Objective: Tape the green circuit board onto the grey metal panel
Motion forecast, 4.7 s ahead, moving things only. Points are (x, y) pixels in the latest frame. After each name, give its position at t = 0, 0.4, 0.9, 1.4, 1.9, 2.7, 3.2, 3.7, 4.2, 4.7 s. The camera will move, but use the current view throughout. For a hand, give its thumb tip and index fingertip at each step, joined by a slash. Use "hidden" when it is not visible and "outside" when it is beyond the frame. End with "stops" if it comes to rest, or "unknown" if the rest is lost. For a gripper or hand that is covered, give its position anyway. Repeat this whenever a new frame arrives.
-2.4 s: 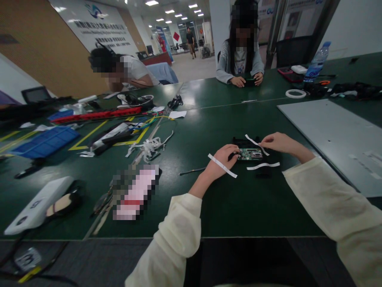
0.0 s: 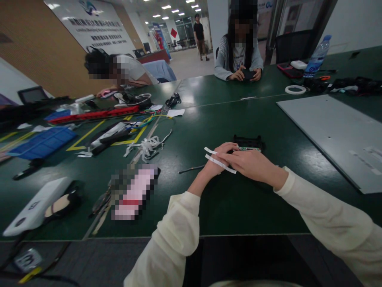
white tape strip: (220, 164) (219, 164) (220, 164) (220, 163) (219, 162) (215, 160) (216, 161) (225, 176) (223, 188) (219, 192)
white tape strip: (217, 155) (222, 156) (222, 156) (222, 156) (221, 153) (220, 152) (219, 152) (230, 164) (232, 162) (217, 151)
white tape strip: (259, 164) (259, 164) (260, 164) (260, 161) (260, 154) (255, 153) (246, 147) (229, 152) (233, 150) (216, 142)
left hand: (235, 156)/(239, 152) (238, 156)/(241, 150) (237, 158)/(240, 152) (237, 157)/(241, 151) (239, 149)/(241, 142) (243, 153)/(240, 156) (238, 146)/(237, 151) (240, 159)/(240, 159) (245, 159)/(249, 156) (225, 143)/(228, 134)
right hand: (231, 163)/(216, 154) (267, 143)/(267, 150) (268, 168)/(267, 167) (270, 168)/(270, 167) (268, 163)/(258, 160) (257, 163)/(254, 163) (250, 148)/(249, 150) (234, 157)/(235, 163) (234, 153)/(242, 159) (227, 197)/(224, 191)

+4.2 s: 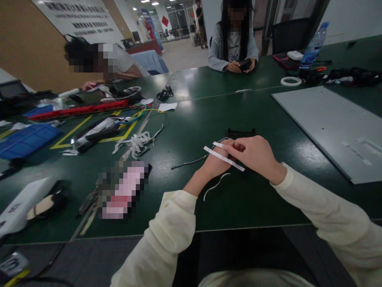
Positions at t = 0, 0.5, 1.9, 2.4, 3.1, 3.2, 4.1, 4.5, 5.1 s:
green circuit board in black frame: (241, 139) (241, 139) (241, 139) (243, 150) (243, 151) (244, 151) (240, 142) (238, 137) (235, 137)
grey metal panel: (332, 129) (332, 129) (332, 129) (336, 130) (336, 130) (332, 131) (299, 137) (280, 145) (247, 156)
white tape strip: (215, 184) (211, 189) (214, 163) (215, 161) (215, 162) (214, 161) (207, 158) stops
white tape strip: (224, 158) (209, 146) (219, 153) (219, 151) (217, 150) (217, 151) (209, 146) stops
white tape strip: (220, 145) (206, 136) (221, 144) (219, 142) (219, 140) (219, 141) (212, 136) (208, 133) (208, 134)
left hand: (238, 154)/(242, 151) (217, 138)/(220, 128) (236, 158)/(237, 139) (234, 158)/(235, 140) (234, 159)/(237, 140) (234, 159)/(237, 141) (231, 153)/(231, 137) (228, 148)/(229, 131) (226, 148)/(226, 132)
right hand: (225, 148)/(234, 154) (218, 194)/(215, 187) (275, 113)/(275, 100) (302, 121)/(311, 121) (296, 125)/(304, 123) (293, 127)/(300, 124) (270, 146)/(270, 135) (262, 160)/(258, 145) (257, 188)/(244, 179)

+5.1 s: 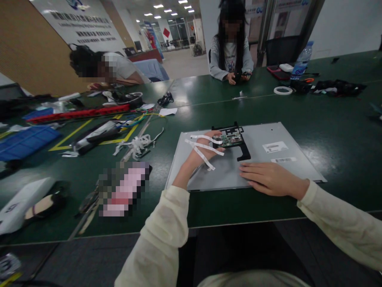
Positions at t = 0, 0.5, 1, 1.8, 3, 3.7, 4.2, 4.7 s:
green circuit board in black frame: (231, 139) (236, 146) (233, 145) (229, 144) (236, 142) stops
white tape strip: (204, 158) (210, 161) (209, 163) (136, 221) (223, 153) (220, 156) (219, 155) (217, 150)
white tape strip: (205, 147) (214, 152) (212, 153) (142, 205) (225, 143) (223, 147) (224, 142) (236, 131)
white tape strip: (207, 137) (215, 143) (214, 145) (145, 192) (224, 135) (222, 139) (217, 137) (213, 133)
left hand: (223, 150)/(223, 135) (228, 155)/(230, 140) (228, 156)/(228, 136) (166, 191)/(170, 177) (236, 137)/(232, 123) (235, 139)/(229, 125) (227, 138)/(221, 126) (223, 133)/(223, 118)
right hand: (251, 186)/(239, 177) (265, 142)/(260, 135) (241, 140)/(238, 124) (240, 155)/(234, 130) (252, 125)/(246, 128) (244, 133)/(242, 141) (240, 141)/(240, 137) (246, 134)/(244, 133)

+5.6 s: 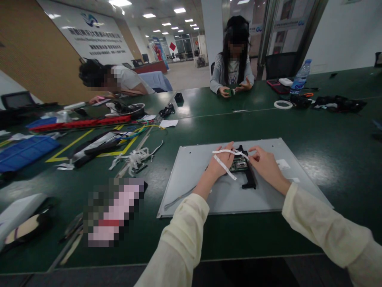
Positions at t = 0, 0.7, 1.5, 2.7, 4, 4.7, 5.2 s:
white tape strip: (225, 167) (226, 166) (226, 167) (212, 165) (234, 187) (235, 192) (238, 190)
white tape strip: (224, 151) (226, 149) (226, 152) (241, 160) (250, 173) (251, 175) (253, 175)
left hand: (233, 152)/(236, 144) (235, 153)/(238, 150) (232, 157)/(238, 155) (242, 152)/(242, 160) (238, 173)/(243, 167) (241, 175)/(240, 168) (244, 174)/(244, 170)
right hand: (251, 157)/(248, 153) (250, 159)/(250, 155) (253, 161)/(250, 152) (248, 158)/(246, 154) (260, 169)/(256, 164) (264, 169)/(261, 167) (266, 170)/(262, 166)

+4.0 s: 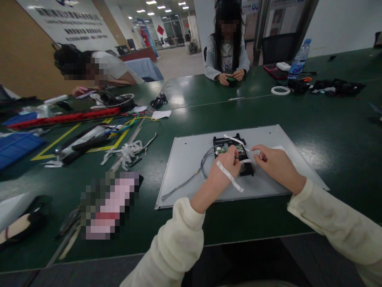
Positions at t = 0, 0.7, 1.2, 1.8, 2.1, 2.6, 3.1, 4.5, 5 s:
white tape strip: (230, 176) (231, 181) (234, 180) (213, 168) (210, 156) (200, 157) (196, 166) (196, 172) (198, 178)
white tape strip: (246, 161) (247, 163) (249, 163) hidden hidden hidden (250, 170) stops
left hand: (234, 162)/(239, 156) (237, 164)/(236, 157) (240, 163)/(239, 159) (234, 152)/(232, 156) (209, 145)/(209, 147) (200, 160)/(203, 159) (198, 163)/(200, 163) (197, 162)/(201, 162) (202, 156)/(200, 156)
right hand: (256, 156)/(252, 152) (260, 157)/(257, 154) (262, 157)/(258, 154) (240, 180)/(226, 181) (235, 168)/(223, 164) (216, 159)/(210, 156) (211, 165)/(207, 163) (209, 174)/(204, 172) (207, 206)/(203, 179)

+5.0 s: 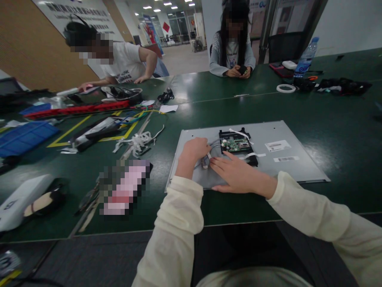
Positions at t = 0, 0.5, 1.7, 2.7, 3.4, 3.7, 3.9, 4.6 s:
grey metal panel: (242, 155) (242, 155) (269, 146) (320, 139) (325, 138) (329, 137) (331, 137) (329, 129)
white tape strip: (209, 155) (210, 157) (294, 108) stops
left hand: (207, 146)/(205, 147) (205, 143)/(203, 145) (202, 131)/(200, 135) (208, 132)/(205, 138) (210, 136)/(207, 141) (211, 138)/(209, 143) (212, 139)/(209, 143) (213, 142)/(211, 147)
right hand: (212, 189)/(209, 166) (216, 189)/(213, 175) (226, 157)/(219, 143) (263, 131)/(261, 124) (276, 127)/(270, 121) (284, 125)/(279, 120) (286, 127)/(282, 122) (296, 122)/(290, 118)

